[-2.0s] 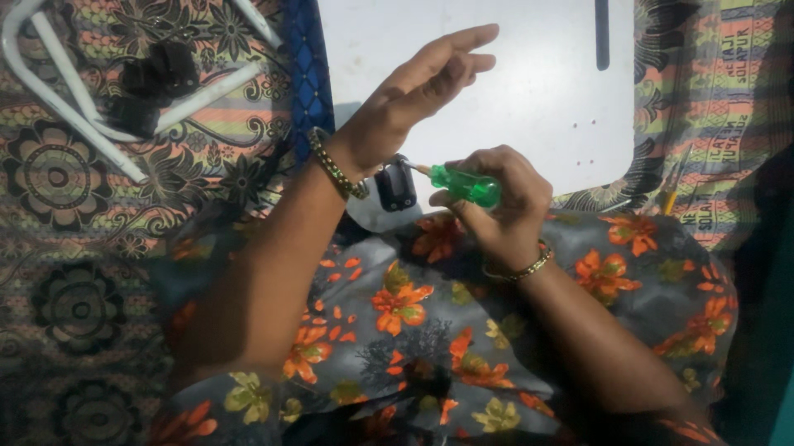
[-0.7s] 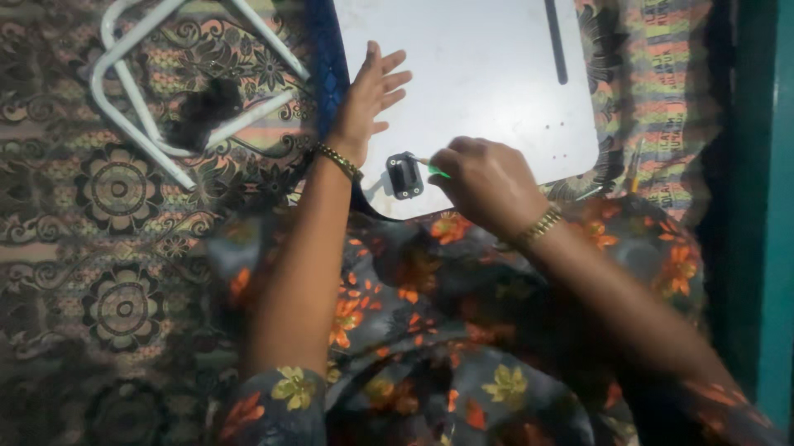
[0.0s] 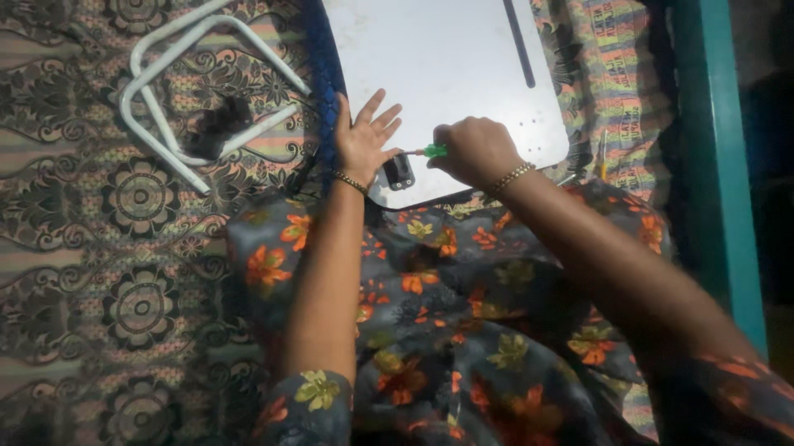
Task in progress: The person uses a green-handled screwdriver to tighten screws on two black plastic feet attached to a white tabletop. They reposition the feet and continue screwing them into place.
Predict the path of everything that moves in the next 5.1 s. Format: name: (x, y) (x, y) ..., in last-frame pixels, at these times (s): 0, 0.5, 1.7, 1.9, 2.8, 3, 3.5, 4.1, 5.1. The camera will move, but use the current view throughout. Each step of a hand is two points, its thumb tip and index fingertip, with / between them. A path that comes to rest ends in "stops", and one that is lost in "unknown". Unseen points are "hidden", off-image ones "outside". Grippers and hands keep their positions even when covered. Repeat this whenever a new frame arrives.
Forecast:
green-handled screwdriver: (429, 151) (403, 152) (407, 144) (408, 142) (402, 146) (407, 143) (417, 137) (410, 138) (398, 134)
left hand: (337, 100)/(384, 90) (340, 100)/(385, 92) (324, 98)/(376, 86) (322, 96)/(372, 86) (328, 93)/(379, 84) (331, 92)/(381, 83) (336, 95)/(380, 92) (342, 93)/(384, 91) (423, 130)/(407, 117)
right hand: (429, 163)/(445, 149) (421, 144)/(433, 148) (421, 145)/(426, 135) (426, 135)/(432, 127) (432, 149)/(445, 142) (420, 158)/(431, 151) (439, 136)/(445, 126) (423, 135)/(436, 122) (388, 97)/(385, 87)

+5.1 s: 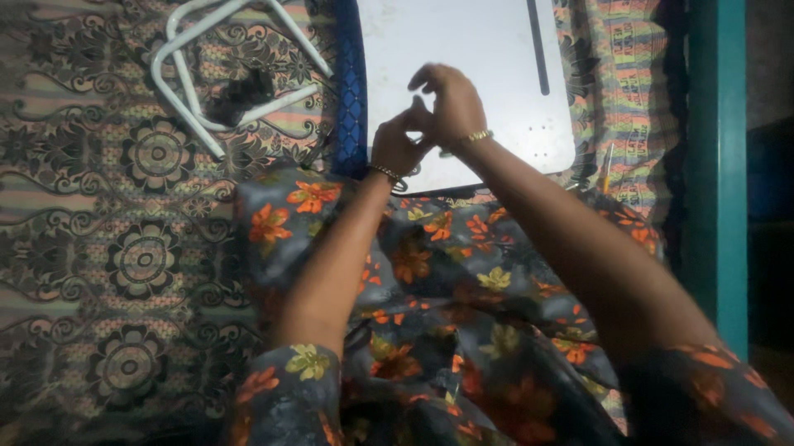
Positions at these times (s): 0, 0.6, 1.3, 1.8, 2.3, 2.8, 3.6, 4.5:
left hand: (441, 135)/(428, 121) (433, 149)/(432, 131) (443, 146)/(431, 134) (433, 143)/(430, 130) (441, 145)/(433, 134) (455, 146)/(436, 125) (447, 141)/(432, 134) (431, 145)/(427, 127)
right hand: (416, 97)/(415, 87) (433, 148)/(442, 144) (422, 129)/(452, 130) (413, 148)/(433, 133) (440, 143)/(443, 135) (427, 125)/(457, 134) (442, 148)/(444, 137) (425, 146)/(436, 126)

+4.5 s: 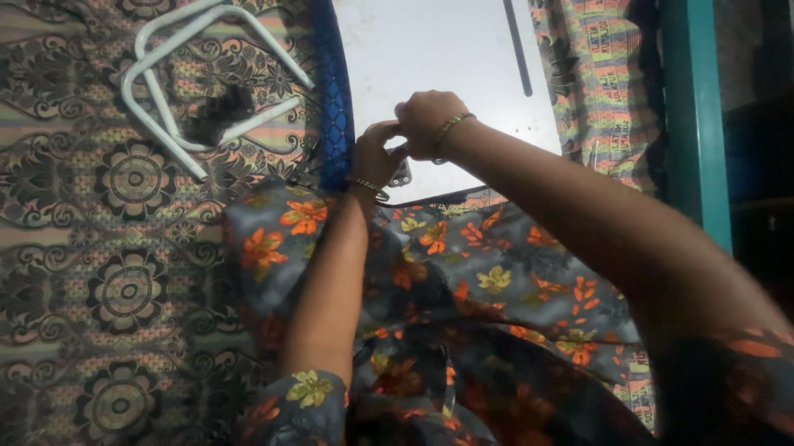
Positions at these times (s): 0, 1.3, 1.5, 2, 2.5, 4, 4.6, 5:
left hand: (411, 146)/(406, 128) (378, 121)/(384, 110) (375, 116)/(383, 111) (359, 105)/(385, 103) (352, 103)/(380, 102) (353, 113)/(383, 116) stops
right hand: (406, 149)/(416, 127) (411, 149)/(420, 146) (420, 150)/(429, 144) (424, 148)/(428, 142) (417, 147)/(435, 134) (426, 143)/(428, 135) (418, 151)/(421, 150) (419, 126)/(430, 131)

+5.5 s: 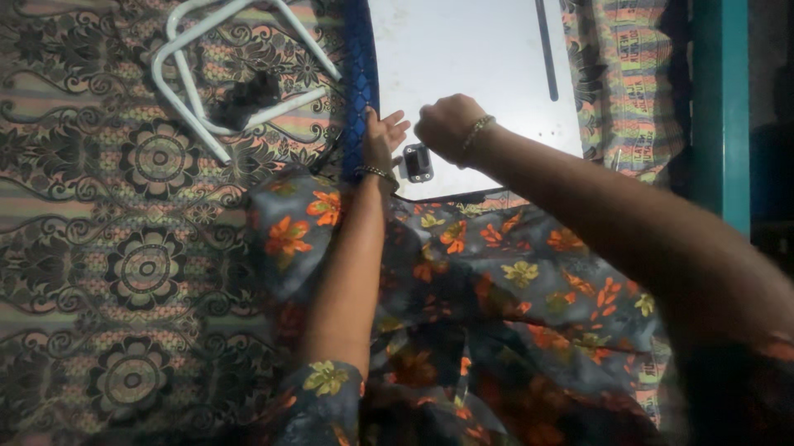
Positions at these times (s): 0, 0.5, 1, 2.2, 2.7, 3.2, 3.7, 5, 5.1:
green-handled screwdriver: (428, 145) (425, 150) (442, 141) (575, 145) (575, 143) (559, 139) (573, 137) (628, 124) (623, 122)
white tabletop: (474, 92) (474, 92) (474, 92) (495, 101) (497, 103) (488, 92) (491, 85) (498, 74) (495, 73)
left hand: (369, 108)/(405, 112) (372, 107)/(408, 110) (384, 113)/(401, 119) (435, 175)/(403, 134) (419, 174)/(374, 121) (401, 152)/(365, 106) (399, 149)/(343, 92) (373, 114)/(360, 136) (362, 110)/(348, 129)
right hand: (446, 150)/(450, 141) (442, 149)/(449, 147) (448, 140)/(468, 142) (558, 164)/(566, 161) (556, 165)/(560, 160) (548, 166)/(551, 161) (557, 157)/(557, 153) (599, 147)/(604, 144) (595, 143)/(600, 139)

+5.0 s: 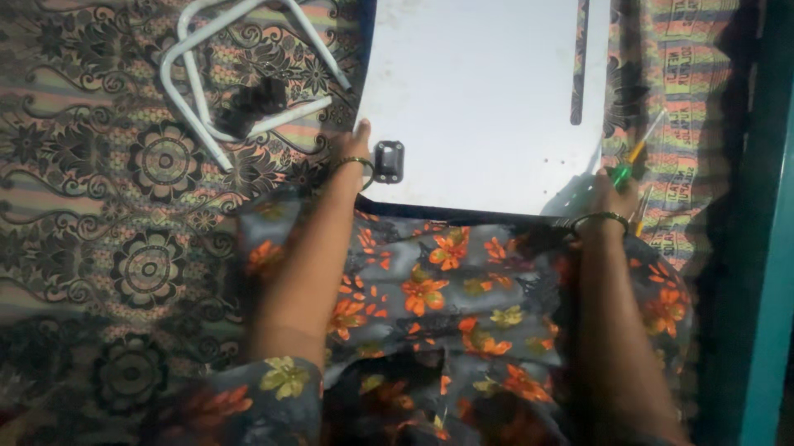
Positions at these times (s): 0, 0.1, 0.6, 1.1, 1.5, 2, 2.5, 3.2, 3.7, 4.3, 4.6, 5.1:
green-handled screwdriver: (634, 154) (628, 151) (555, 132) (571, 121) (560, 122) (560, 125) (556, 125) (548, 121) (538, 118) (539, 117) (539, 119) (512, 113)
white tabletop: (486, 94) (482, 92) (434, 79) (431, 77) (428, 70) (431, 65) (425, 66) (429, 73) (446, 71) (457, 63) (452, 55) (452, 55)
black plastic foot: (249, 98) (249, 98) (249, 98) (245, 89) (242, 83) (238, 74) (226, 60) (442, 124) (483, 159) (489, 163) (491, 166) (482, 160)
left hand: (370, 119)/(359, 138) (359, 114)/(347, 130) (318, 111)/(300, 112) (246, 61)/(249, 51) (273, 88)/(256, 70) (235, 74)/(232, 66) (230, 58)/(218, 61) (446, 123)/(434, 106) (488, 176)/(486, 144) (484, 177)/(484, 149) (486, 178)/(493, 145) (465, 166)/(469, 127)
right hand: (601, 174)/(607, 172) (597, 170)/(604, 166) (537, 156)/(543, 152) (549, 147)/(554, 142) (540, 151)/(547, 145) (541, 152)/(545, 149) (537, 153)/(542, 149) (530, 151)/(533, 143) (523, 148)/(526, 139) (525, 147)/(528, 139) (525, 146)/(528, 140) (502, 154)/(507, 134)

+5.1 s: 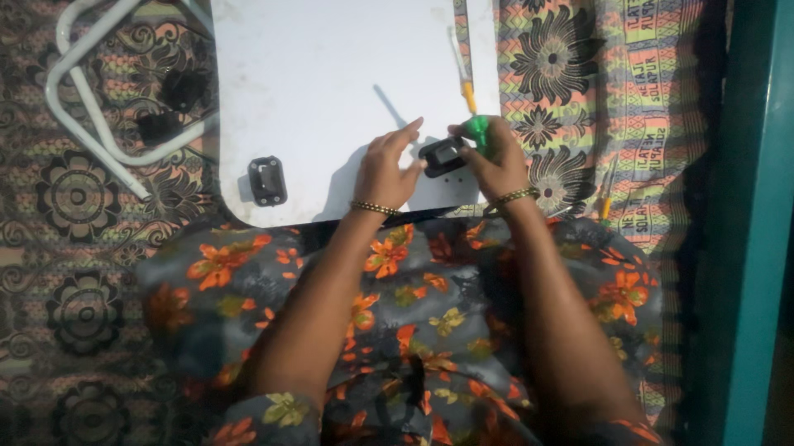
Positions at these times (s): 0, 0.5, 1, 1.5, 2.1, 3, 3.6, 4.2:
green-handled screwdriver: (470, 99) (465, 117) (474, 110) (465, 112) (474, 109) stops
left hand: (423, 166)/(421, 120) (417, 162)/(414, 126) (426, 174)/(434, 133) (421, 166)/(440, 131) (422, 167)/(436, 132) (433, 169)/(413, 136) (432, 181)/(432, 140) (430, 182)/(434, 145)
right hand: (464, 150)/(466, 127) (467, 164)/(481, 143) (471, 156)/(479, 142) stops

